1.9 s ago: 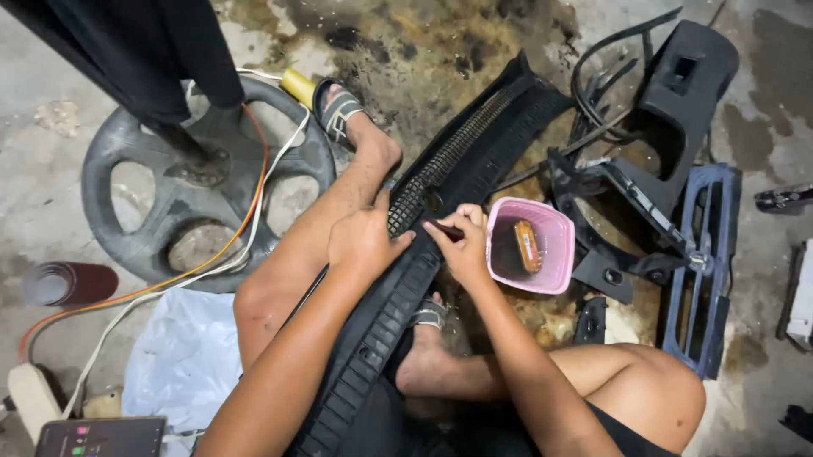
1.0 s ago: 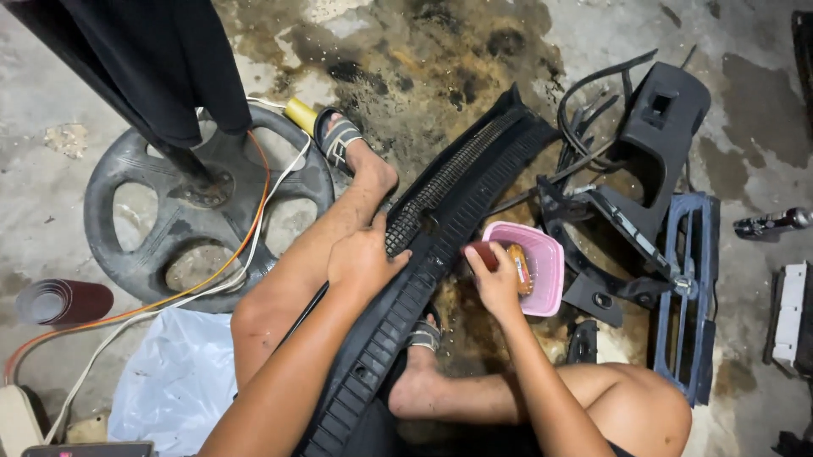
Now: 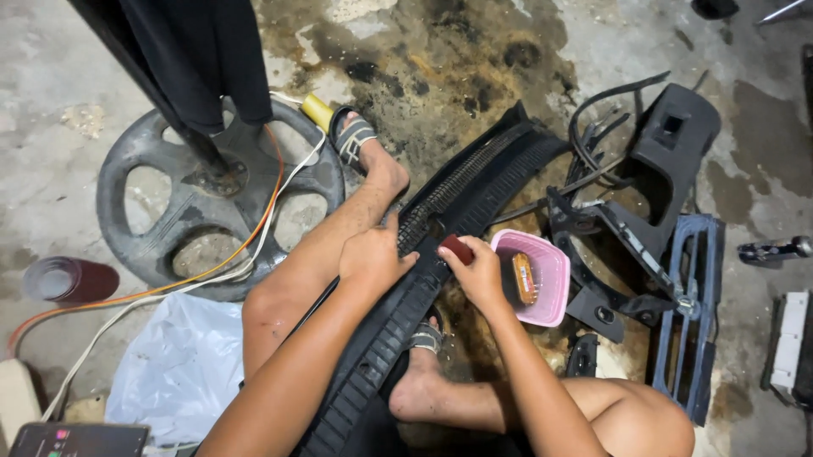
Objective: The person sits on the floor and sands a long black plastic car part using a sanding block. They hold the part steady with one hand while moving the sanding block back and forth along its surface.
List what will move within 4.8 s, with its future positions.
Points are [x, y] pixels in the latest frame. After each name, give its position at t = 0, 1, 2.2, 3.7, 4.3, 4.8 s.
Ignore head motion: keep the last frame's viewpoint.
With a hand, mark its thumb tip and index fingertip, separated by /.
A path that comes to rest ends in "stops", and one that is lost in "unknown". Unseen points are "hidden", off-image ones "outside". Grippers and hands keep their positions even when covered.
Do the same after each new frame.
dark red sanding block: [457, 249] [461, 249] [468, 260] [471, 281] [463, 269] [455, 260]
right hand: [438, 251]/[452, 244] [445, 253]/[461, 251] [454, 261]/[482, 251] [457, 279]/[455, 267] [454, 267]/[447, 266] [449, 260]/[440, 264]

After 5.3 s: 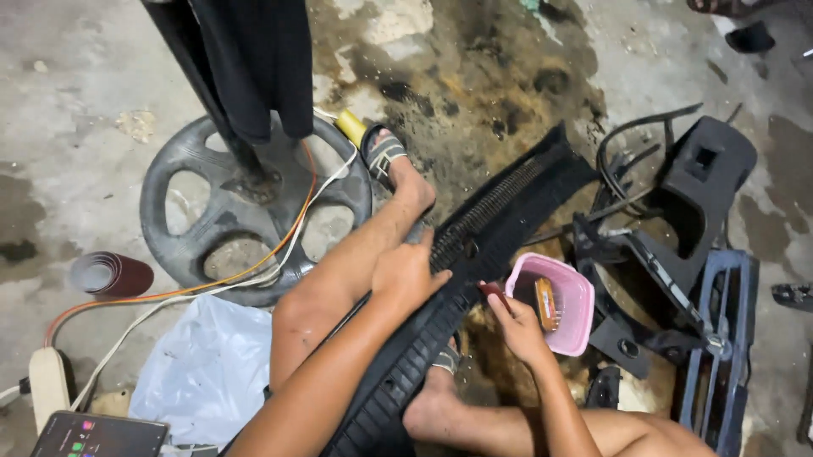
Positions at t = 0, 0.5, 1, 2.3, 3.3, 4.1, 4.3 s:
dark red sanding block: [495, 294] [475, 278] [501, 278] [484, 273] [488, 267] [497, 254] [542, 280]
right hand: [486, 292]/[477, 292] [469, 279]/[464, 271] [505, 278]/[497, 292] [484, 288]/[479, 271] [488, 272]/[482, 265] [500, 262]/[491, 263] [551, 276]/[540, 284]

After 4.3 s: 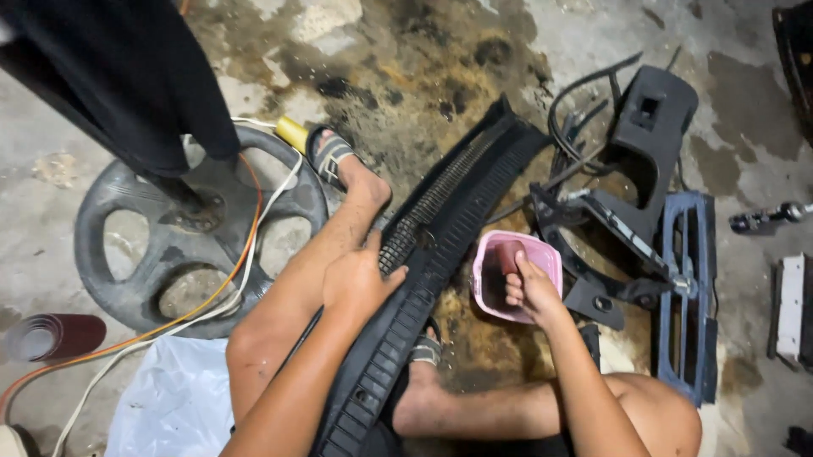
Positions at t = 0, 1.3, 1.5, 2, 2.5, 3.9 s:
dark red sanding block: [508, 258] [476, 300] [464, 305] [463, 311] [467, 305] [456, 288]
left hand: [405, 270]/[375, 235] [427, 267]/[420, 220] [455, 307]/[464, 278] [457, 301]/[459, 285] [457, 311]/[462, 284] [409, 258]/[380, 242]
right hand: [516, 253]/[507, 262] [477, 306]/[491, 288] [463, 313]/[464, 296] [462, 319]/[459, 290] [469, 307]/[469, 296] [440, 287]/[447, 284]

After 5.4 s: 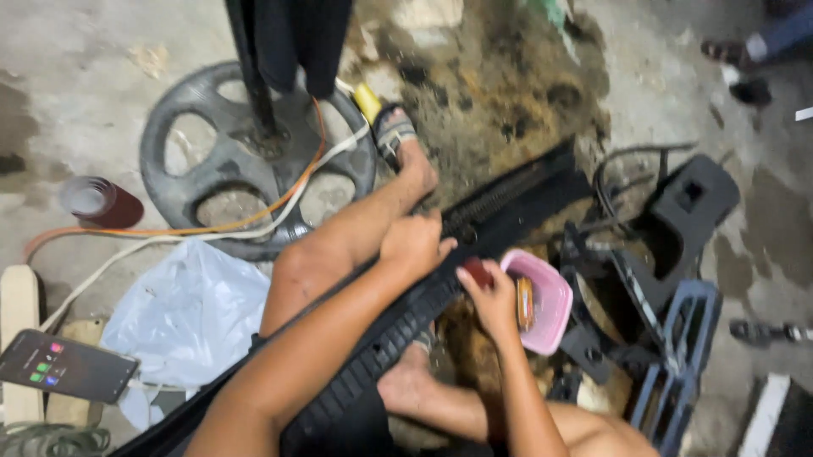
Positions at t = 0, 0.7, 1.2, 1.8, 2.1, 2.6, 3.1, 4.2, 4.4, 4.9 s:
dark red sanding block: [478, 272] [476, 268] [477, 284] [471, 283] [473, 280] [476, 282] [466, 265] [537, 320] [545, 322] [534, 316]
right hand: [459, 271]/[469, 270] [457, 264]/[466, 262] [459, 280]/[472, 290] [460, 276]/[472, 282] [458, 272]/[470, 278] [459, 280]/[472, 283] [448, 263]/[459, 261] [540, 302]/[535, 306] [549, 311]/[541, 306] [528, 308]/[538, 302]

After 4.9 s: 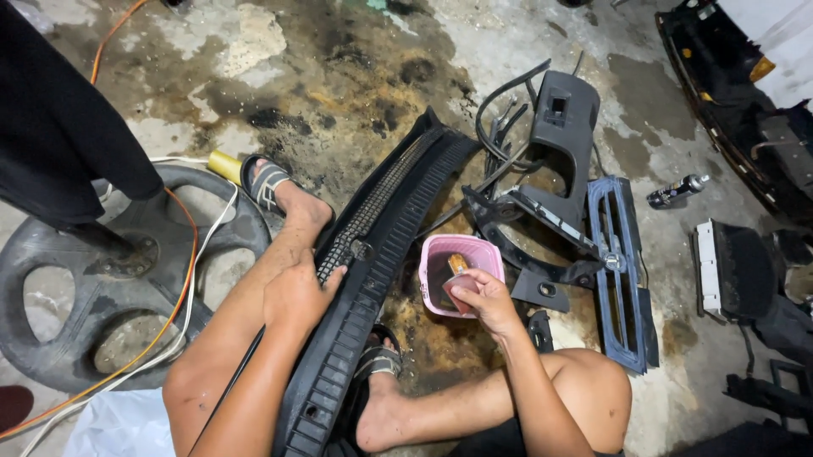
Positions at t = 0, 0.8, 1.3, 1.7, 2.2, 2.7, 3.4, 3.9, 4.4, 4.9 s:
dark red sanding block: [461, 292] [453, 288] [458, 286] [445, 292] [452, 279] [417, 281] [403, 289] [395, 285] [388, 278] [387, 281]
right hand: [452, 288]/[459, 277] [457, 286]/[456, 274] [457, 283]/[458, 278] [445, 290]/[445, 283] [450, 279]/[448, 273] [418, 279]/[415, 269] [399, 288]/[400, 277] [379, 290]/[386, 280] [372, 287]/[381, 280] [373, 287]/[383, 279]

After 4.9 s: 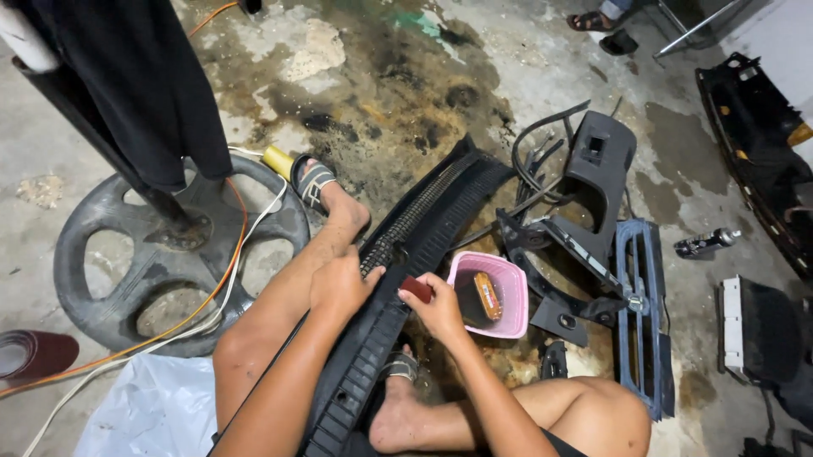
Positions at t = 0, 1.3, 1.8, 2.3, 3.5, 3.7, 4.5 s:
dark red sanding block: [417, 289] [424, 286] [439, 308] [413, 293] [413, 291] [422, 301] [420, 301]
right hand: [403, 293]/[413, 287] [405, 294]/[421, 281] [425, 309]/[429, 305] [398, 299]/[410, 294] [393, 298]/[417, 301] [405, 306]/[423, 311] [403, 304]/[426, 311]

